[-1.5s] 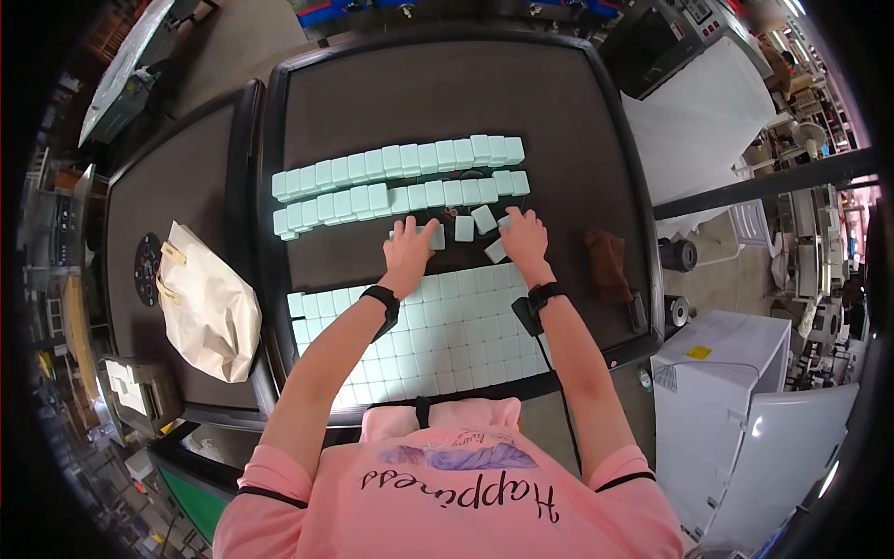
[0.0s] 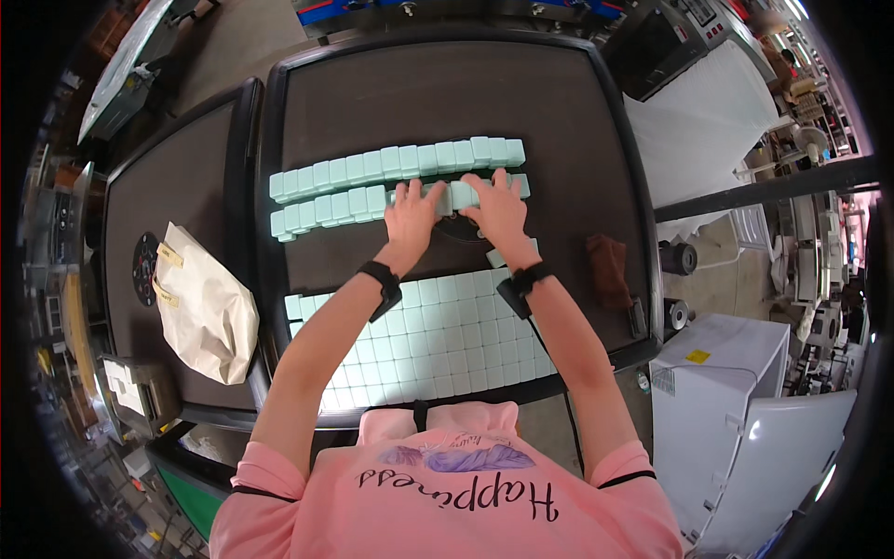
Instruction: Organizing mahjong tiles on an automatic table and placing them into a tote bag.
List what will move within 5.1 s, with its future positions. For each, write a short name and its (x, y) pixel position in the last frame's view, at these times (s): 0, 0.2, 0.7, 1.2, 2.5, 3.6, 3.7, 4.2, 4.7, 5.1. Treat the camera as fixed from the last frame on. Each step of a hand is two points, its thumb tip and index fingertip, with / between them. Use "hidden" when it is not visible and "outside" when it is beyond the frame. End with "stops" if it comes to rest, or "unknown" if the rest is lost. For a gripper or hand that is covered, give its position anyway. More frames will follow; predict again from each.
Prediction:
pair of mint mahjong tiles: (496, 257) (496, 257) (496, 257) (513, 255) (518, 245) (515, 184) stops
row of mint mahjong tiles: hidden hidden hidden hidden hidden (357, 296) (357, 296) (357, 294) (352, 266) (352, 241)
left hand: (432, 219)/(441, 187) (429, 209)/(441, 178) (424, 210)/(429, 175) (450, 295)/(468, 275) (472, 286)/(490, 252) (351, 352)/(356, 329) (339, 344)/(339, 319) (349, 322)/(328, 295) (347, 298)/(324, 268) (341, 271)/(322, 241)
right hand: (468, 215)/(467, 182) (466, 208)/(464, 174) (478, 205)/(466, 167) (522, 262)/(529, 233) (505, 257)/(526, 218) (493, 206)/(506, 181) (455, 250)/(460, 221) (384, 325)/(376, 294) (376, 302)/(377, 266) (373, 275)/(377, 239)

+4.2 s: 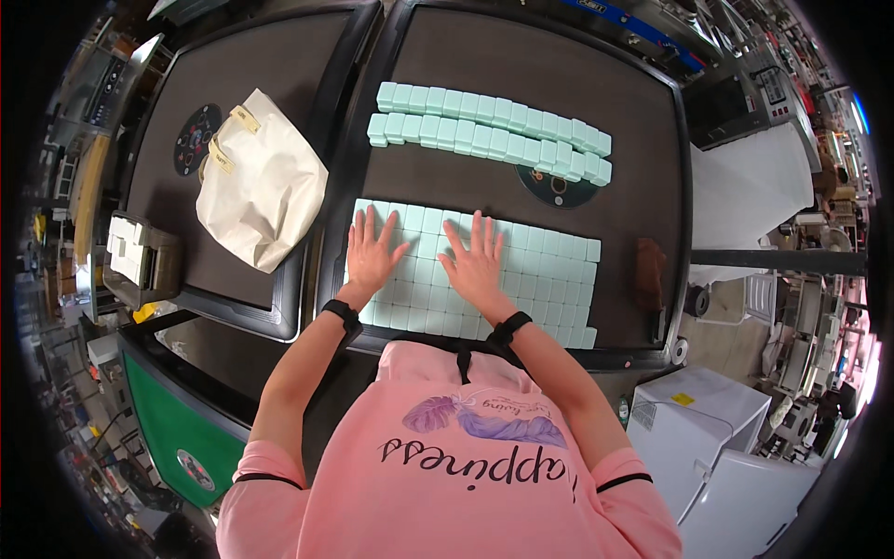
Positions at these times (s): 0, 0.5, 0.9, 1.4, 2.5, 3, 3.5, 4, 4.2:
row of mint mahjong tiles: (423, 219) (427, 192) (433, 170) stops
row of mint mahjong tiles: (549, 243) (549, 243) (549, 243) (548, 240) (554, 201) stops
row of mint mahjong tiles: hidden hidden (407, 243) (407, 243) (407, 243) (411, 243) (416, 220) stops
left hand: (404, 245)/(393, 212) (410, 221)/(399, 185) (412, 194)/(403, 161) (504, 280)/(519, 246) (506, 237)/(515, 206) (398, 270)/(399, 238) (396, 238)/(401, 201) (378, 229)/(397, 199) (382, 229)/(397, 202)
right hand: (441, 256)/(446, 224) (440, 233)/(453, 198) (446, 206)/(459, 176) (546, 262)/(562, 235) (543, 228)/(564, 204) (421, 285)/(421, 253) (433, 249)/(437, 215) (445, 242)/(443, 207) (441, 242)/(443, 210)

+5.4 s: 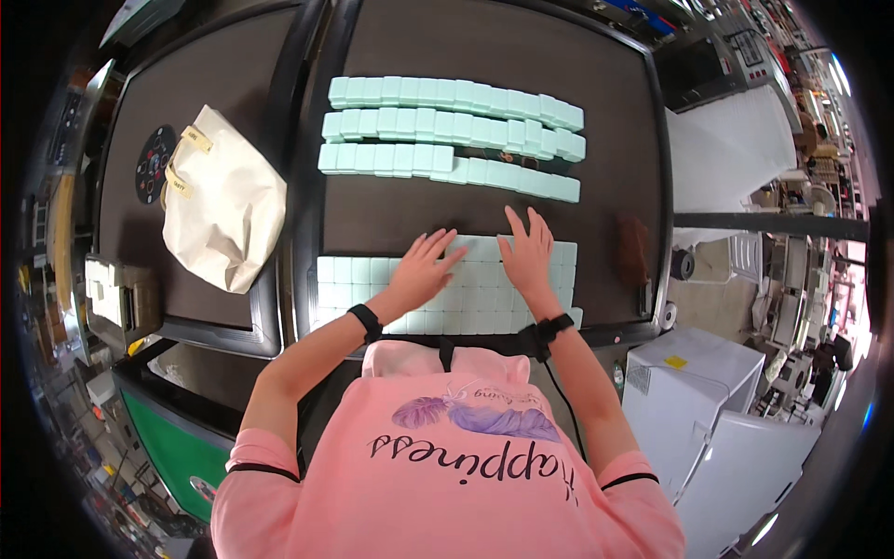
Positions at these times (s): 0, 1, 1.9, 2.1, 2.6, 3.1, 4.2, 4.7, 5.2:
row of mint mahjong tiles: (500, 250) (527, 234) (532, 180) (528, 176) (520, 173) stops
row of mint mahjong tiles: hidden hidden hidden hidden (379, 272) (390, 269) (393, 232) (395, 199) (397, 194)
left hand: (447, 273)/(464, 247) (469, 242)/(489, 205) (484, 190)/(501, 161) (479, 180)/(496, 153) (452, 228)/(468, 200) (378, 296)/(373, 261) (389, 239)/(371, 202) (387, 206)/(370, 174) (391, 228)/(386, 193)
right hand: (500, 240)/(511, 207) (542, 250)/(551, 210) (541, 202)/(553, 171) (541, 197)/(552, 164) (530, 213)/(544, 179) (406, 308)/(397, 275) (413, 269)/(412, 234) (415, 232)/(414, 198) (422, 242)/(425, 212)

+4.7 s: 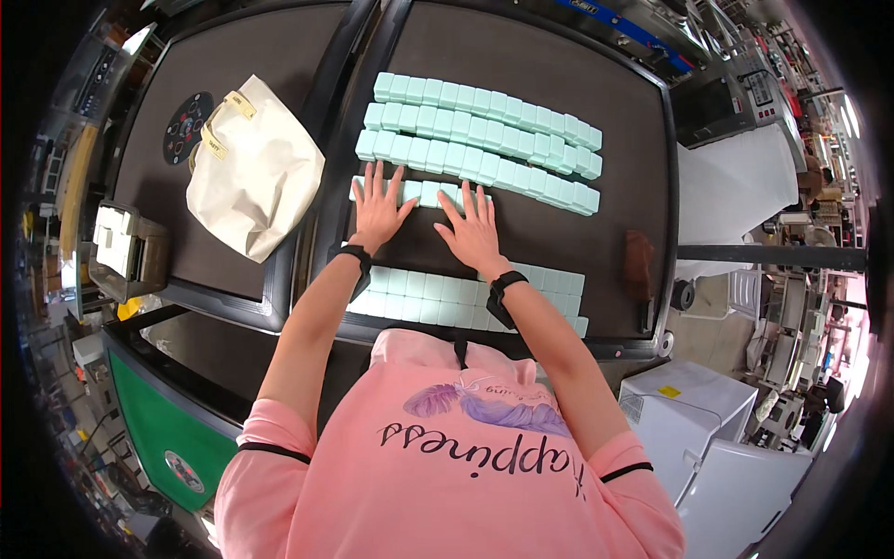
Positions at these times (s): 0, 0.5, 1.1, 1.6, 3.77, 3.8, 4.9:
row of mint mahjong tiles: (543, 278) (543, 278) (537, 277) (547, 234) (535, 218) stops
row of mint mahjong tiles: (401, 282) (401, 282) (401, 282) (401, 282) (397, 233) (398, 235) (405, 230)
left hand: (414, 200)/(402, 167) (415, 221)/(415, 186) (500, 317)/(517, 286) (516, 267)/(526, 233) (384, 256)/(385, 219) (379, 254)/(381, 216) (377, 241)/(389, 211)
right hand: (438, 227)/(441, 194) (444, 237)/(450, 209) (541, 303)/(554, 277) (541, 261)/(559, 237) (422, 273)/(413, 236) (425, 271)/(419, 232) (425, 249)/(424, 217)

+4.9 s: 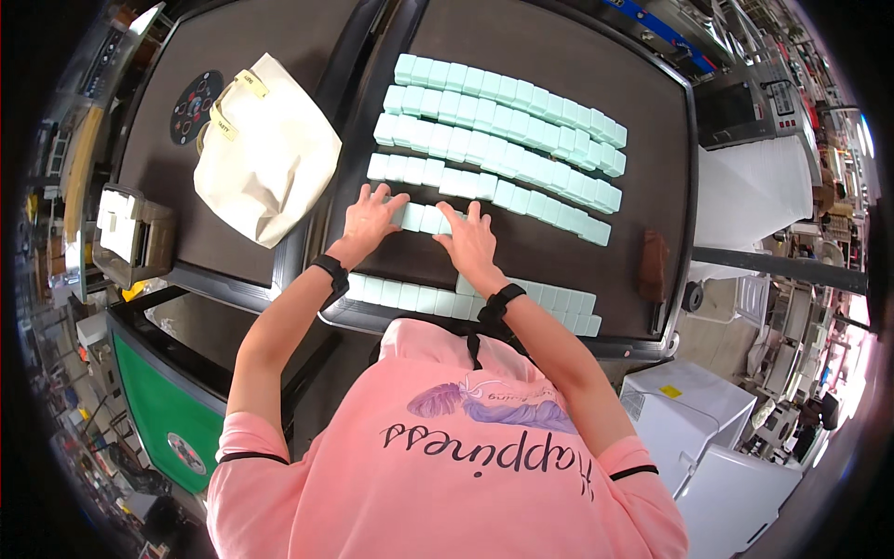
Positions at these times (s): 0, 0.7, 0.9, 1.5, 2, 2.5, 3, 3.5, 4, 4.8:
row of mint mahjong tiles: (422, 218) (427, 170) stops
row of mint mahjong tiles: hidden (501, 288) (501, 288) (515, 275) (517, 259) (517, 253) (532, 200) (527, 194) stops
pair of mint mahjong tiles: hidden hidden (586, 303) (586, 303) (586, 303) (586, 303) (586, 303) (586, 303) (580, 297) (605, 229)
left hand: (392, 227)/(405, 197) (396, 195)/(407, 158) (446, 268)/(468, 245) (483, 311)/(502, 274) (471, 266)/(498, 230) (486, 256)/(508, 231) (498, 201)/(524, 178) (499, 211)/(522, 190) (426, 275)/(442, 254) (376, 294)/(390, 269)
right hand: (441, 238)/(442, 205) (472, 207)/(480, 173) (503, 252)/(510, 222) (509, 305)/(519, 272) (540, 287)/(552, 245) (530, 274)/(544, 246) (552, 230)/(565, 196) (579, 246)/(596, 219) (560, 292)/(589, 278) (596, 225)/(613, 216)

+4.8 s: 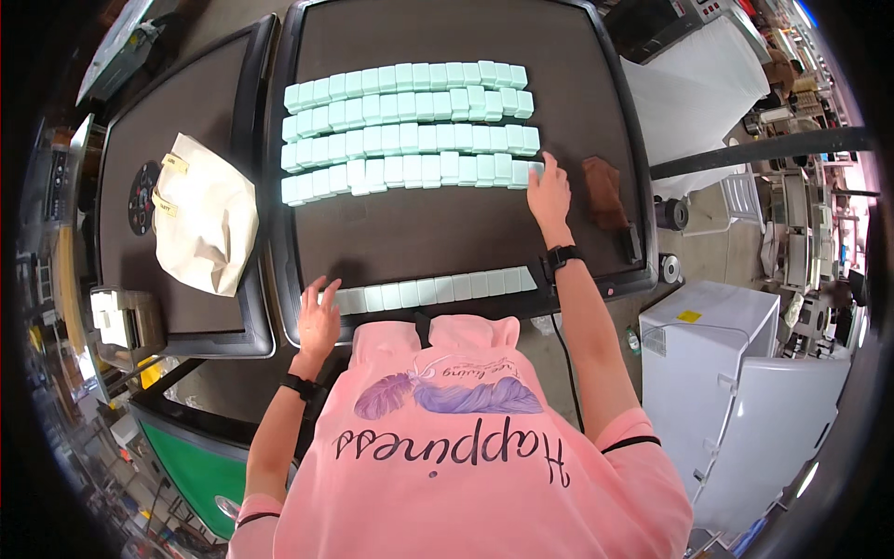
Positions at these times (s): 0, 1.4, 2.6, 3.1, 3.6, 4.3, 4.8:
row of mint mahjong tiles: (387, 296) (379, 252) (378, 215) stops
short row of mint mahjong tiles: (503, 281) (503, 281) (503, 281) (503, 281) (503, 281) (489, 278) (390, 274)
left hand: (333, 309)/(336, 281) (367, 269)/(359, 235) unknown
right hand: (526, 172)/(541, 157) (410, 267)/(389, 239) (433, 230)/(453, 190) (423, 260)/(412, 246) (410, 242)/(402, 235) (507, 272)/(514, 241) (432, 282)/(411, 251)

